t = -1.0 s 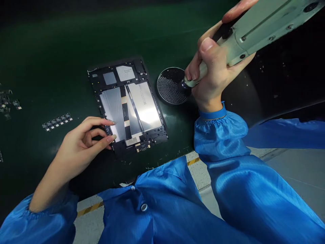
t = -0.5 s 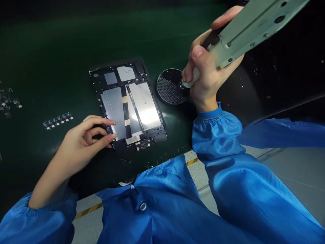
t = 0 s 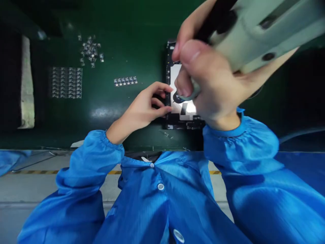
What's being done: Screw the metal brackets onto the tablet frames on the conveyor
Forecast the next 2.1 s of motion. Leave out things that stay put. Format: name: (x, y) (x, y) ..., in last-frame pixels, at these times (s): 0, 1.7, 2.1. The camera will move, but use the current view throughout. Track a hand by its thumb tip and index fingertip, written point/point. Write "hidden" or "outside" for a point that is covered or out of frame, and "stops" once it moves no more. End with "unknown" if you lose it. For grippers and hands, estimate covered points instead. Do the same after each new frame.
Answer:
pale green electric screwdriver: (254, 41) (230, 16) outside
open tablet frame: (182, 91) (179, 109) (190, 86)
left hand: (171, 110)/(171, 93) (175, 109)/(168, 97) (171, 109)/(168, 99)

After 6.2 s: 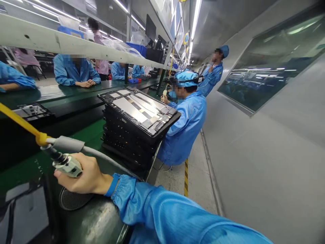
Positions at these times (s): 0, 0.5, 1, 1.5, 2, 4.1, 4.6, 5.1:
pale green electric screwdriver: (66, 164) (81, 161) (90, 167) (91, 156) (90, 159) outside outside outside
right hand: (46, 186)/(59, 163) (59, 172)/(67, 160) (74, 174)/(81, 162) (68, 176)/(83, 153) (67, 176)/(78, 156) unknown

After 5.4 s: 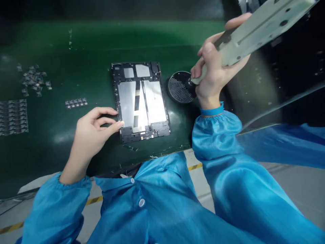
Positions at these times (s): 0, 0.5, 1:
pale green electric screwdriver: (246, 39) (236, 40) (202, 59)
left hand: (124, 124)/(116, 114) (122, 124)/(116, 114) (128, 123)/(127, 113)
right hand: (207, 39)/(226, 24) (199, 50)/(210, 35) (169, 46)/(183, 16)

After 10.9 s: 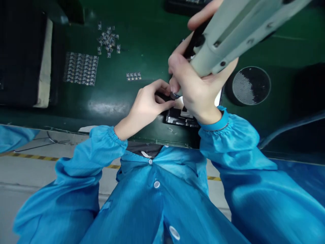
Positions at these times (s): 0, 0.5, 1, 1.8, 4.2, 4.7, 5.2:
pale green electric screwdriver: hidden hidden outside outside (210, 69) outside outside
open tablet frame: (183, 103) (193, 87) (193, 87) (193, 87) (184, 108) outside outside
left hand: (173, 101)/(172, 94) (213, 87)/(213, 89) (240, 52)/(246, 52) (160, 84)/(159, 87) (173, 96)/(177, 98) (192, 40)/(200, 7) outside/(206, 10)

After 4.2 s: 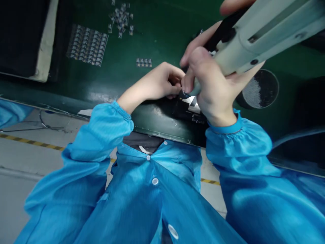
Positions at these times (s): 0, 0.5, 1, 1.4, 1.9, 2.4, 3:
pale green electric screwdriver: (249, 41) outside outside outside outside outside outside
open tablet frame: (193, 100) outside hidden hidden hidden hidden hidden
open tablet frame: hidden outside hidden outside (236, 71) stops
left hand: (181, 89)/(185, 91) (208, 31)/outside outside (209, 10)/(215, 3) (249, 138)/(236, 149) (255, 82)/(257, 83) (147, 66)/(133, 47)

